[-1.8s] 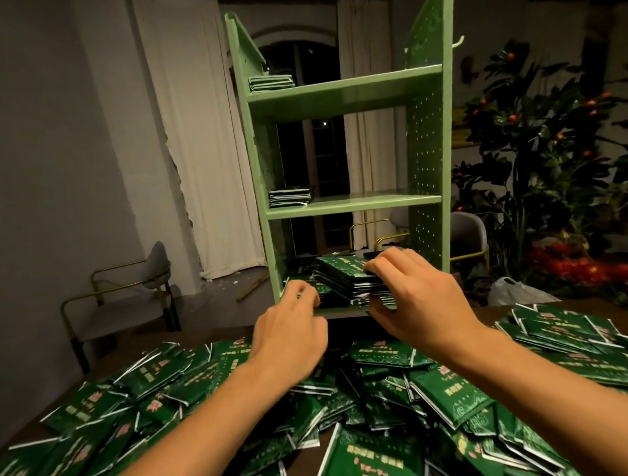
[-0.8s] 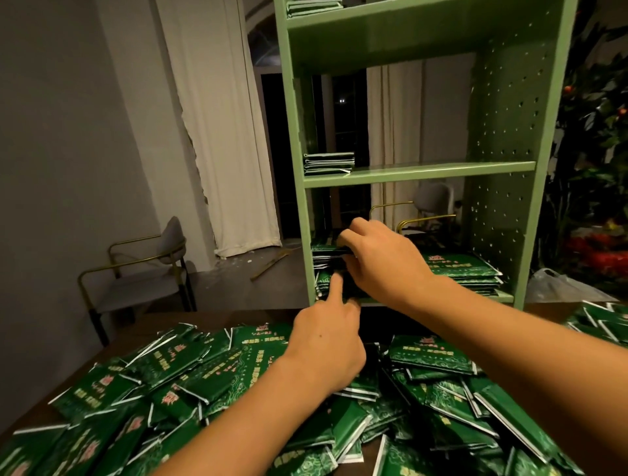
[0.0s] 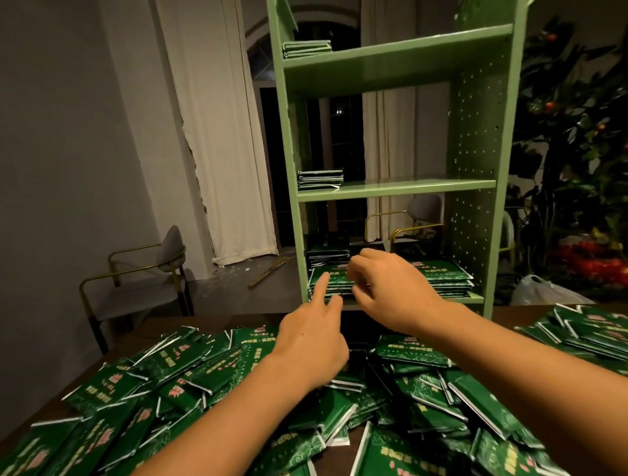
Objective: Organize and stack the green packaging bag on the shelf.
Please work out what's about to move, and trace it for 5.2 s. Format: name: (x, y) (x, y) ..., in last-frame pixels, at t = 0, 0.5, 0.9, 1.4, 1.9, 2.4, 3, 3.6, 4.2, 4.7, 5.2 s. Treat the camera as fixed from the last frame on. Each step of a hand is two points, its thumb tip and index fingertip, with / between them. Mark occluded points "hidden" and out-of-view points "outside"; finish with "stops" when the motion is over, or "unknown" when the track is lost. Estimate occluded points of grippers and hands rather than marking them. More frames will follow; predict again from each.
stack of green packets: hidden hidden outside outside outside outside outside (419, 425) (441, 467) outside (437, 475)
left hand: (338, 327)/(336, 304) (364, 409)/(369, 403) (433, 469)/(436, 462) outside outside outside (404, 431)/(411, 435) (370, 429)/(378, 411) (388, 420)/(365, 407) (423, 451)/(418, 442) (411, 457)/(411, 442)
right hand: (350, 280)/(350, 278) (427, 439)/(420, 408) outside/(448, 463) outside/(419, 456) outside outside/(430, 458) outside/(447, 421) (479, 428)/(476, 415) (473, 466)/(470, 417) outside/(429, 471) outside/(450, 432)

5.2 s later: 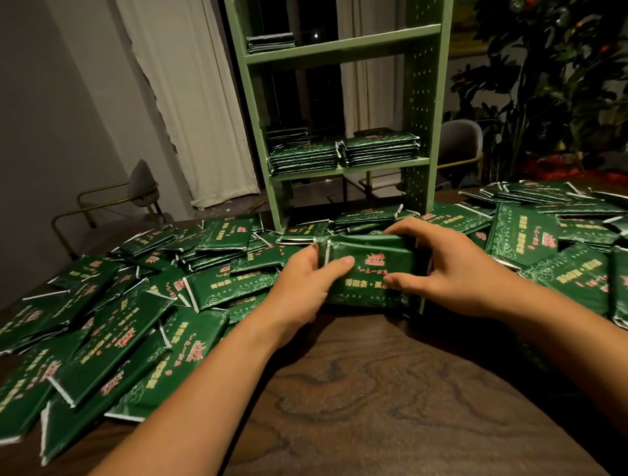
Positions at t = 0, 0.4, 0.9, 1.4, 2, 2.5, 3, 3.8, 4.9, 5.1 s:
stack of green packets: (369, 270) (370, 281) (307, 236) (172, 261) (157, 290) (233, 253) (345, 253) (332, 268) (336, 291) (339, 297)
left hand: (350, 261)/(352, 255) (372, 298)/(370, 274) (294, 238)/(299, 242) (147, 265)/(165, 274) (133, 299)/(119, 285) (222, 260)/(223, 257) (355, 249)/(345, 237) (327, 245)/(332, 245) (337, 241)/(330, 257) (323, 254)/(323, 266)
right hand: (382, 282)/(381, 237) (378, 292)/(372, 261) (320, 266)/(330, 260) (194, 331)/(261, 338) (196, 348)/(223, 344) (318, 270)/(325, 252) (350, 263)/(339, 244) (358, 281)/(353, 258) (344, 296)/(345, 255) (343, 305)/(346, 241)

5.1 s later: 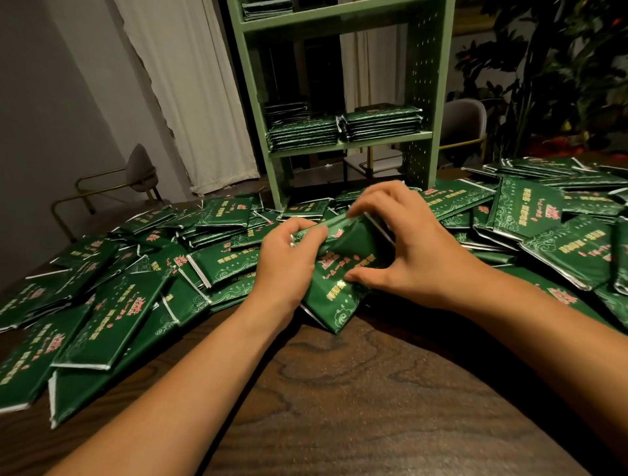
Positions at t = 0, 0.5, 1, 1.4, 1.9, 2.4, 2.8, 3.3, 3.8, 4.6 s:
stack of green packets: (341, 269) (331, 268) (335, 265) (353, 236) (346, 182) (357, 139) (359, 133) (341, 105) (329, 113) (330, 102)
left hand: (324, 228)/(325, 239) (331, 204)/(316, 219) (328, 218)/(322, 234) (349, 245)/(338, 223) (319, 140)/(334, 162) (340, 112)/(341, 121) (346, 98)/(348, 113) (325, 140)/(319, 129) (321, 153)/(318, 145) (315, 154)/(318, 141)
right hand: (346, 275)/(348, 213) (334, 286)/(337, 227) (353, 280)/(340, 236) (371, 238)/(371, 189) (368, 161)/(366, 155) (412, 144)/(389, 85) (390, 124)/(374, 93) (369, 102)/(360, 78) (330, 106)/(324, 84) (324, 107)/(327, 108)

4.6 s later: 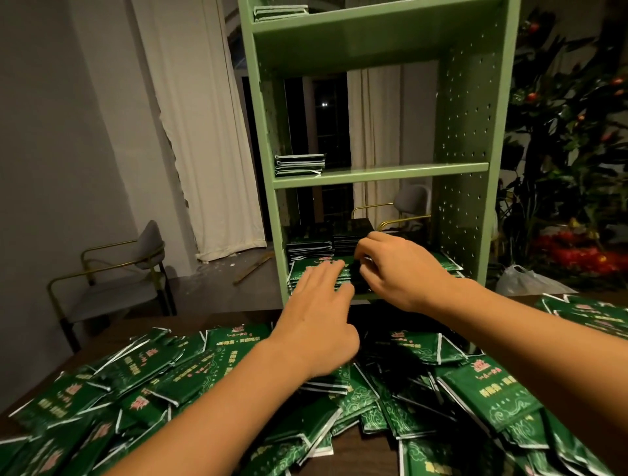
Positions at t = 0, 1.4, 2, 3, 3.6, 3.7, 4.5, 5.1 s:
stack of green packets: hidden (271, 460) (307, 382) outside (361, 475) (355, 458) (333, 437) outside
left hand: (344, 317)/(346, 295) (224, 450)/(252, 440) (200, 434)/(236, 432) (278, 403)/(318, 431) outside/(349, 465) (334, 464)/(327, 436) (328, 440)/(330, 430) outside
right hand: (355, 262)/(358, 259) outside/(280, 436) (340, 397)/(327, 399) outside (384, 458)/(375, 424) (392, 462)/(376, 438) (360, 434)/(361, 427) outside

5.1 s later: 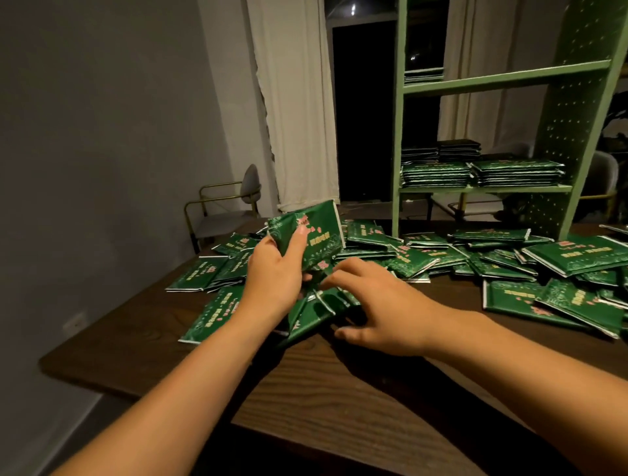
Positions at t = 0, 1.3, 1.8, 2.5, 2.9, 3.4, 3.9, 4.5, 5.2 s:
stack of green packets: (309, 235) (353, 229) (449, 263) (453, 281) (451, 272) (459, 277) (447, 298) (474, 233) (506, 189)
left hand: (300, 223)/(305, 249) (356, 214)/(350, 244) (481, 244)/(467, 250) (481, 289)/(447, 271) (423, 240)/(441, 251) (472, 285)/(460, 262) (467, 266)/(452, 258) (475, 219)/(470, 217) (538, 163)/(528, 173)
right hand: (330, 330)/(317, 283) (455, 223)/(438, 212) (495, 245)/(484, 224) (516, 256)/(501, 265) (505, 282)/(499, 251) (489, 286)/(490, 250) (479, 303)/(471, 270) (524, 233)/(516, 228) (585, 204)/(577, 163)

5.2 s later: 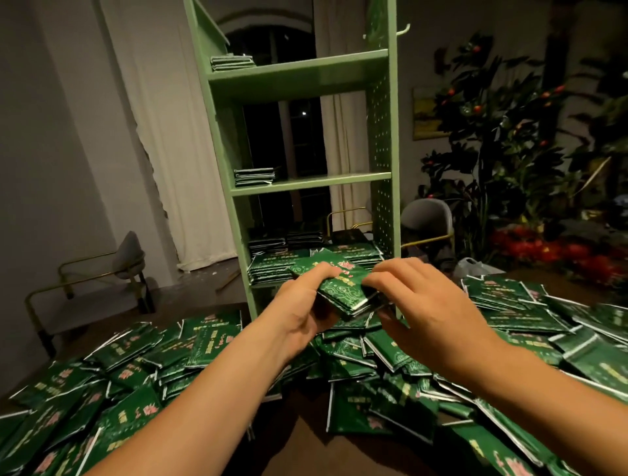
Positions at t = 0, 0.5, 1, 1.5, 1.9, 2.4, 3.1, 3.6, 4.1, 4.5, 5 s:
stack of green packets: (339, 283) (370, 237) (352, 236) (348, 236) (343, 231) stops
loose pile of green packets: hidden hidden hidden hidden hidden (511, 397) (511, 397) (511, 397) (485, 394) (443, 400) (372, 400)
left hand: (345, 272)/(346, 275) (332, 236)/(343, 260) (345, 281)/(335, 255) (338, 281)/(337, 249) (336, 285)/(337, 251) (329, 278)/(328, 240) (382, 381)/(370, 337) outside/(558, 384) (564, 421)/(491, 349) (484, 432)/(442, 370) (364, 424)/(343, 377)
right hand: (384, 313)/(369, 279) (395, 251)/(392, 235) (372, 245)/(363, 234) (350, 252)/(353, 251) (334, 244)/(341, 248) (354, 243)/(360, 247) (449, 361)/(440, 347) outside/(600, 359) (594, 453)/(576, 359) (509, 464)/(514, 379) (386, 473)/(391, 390)

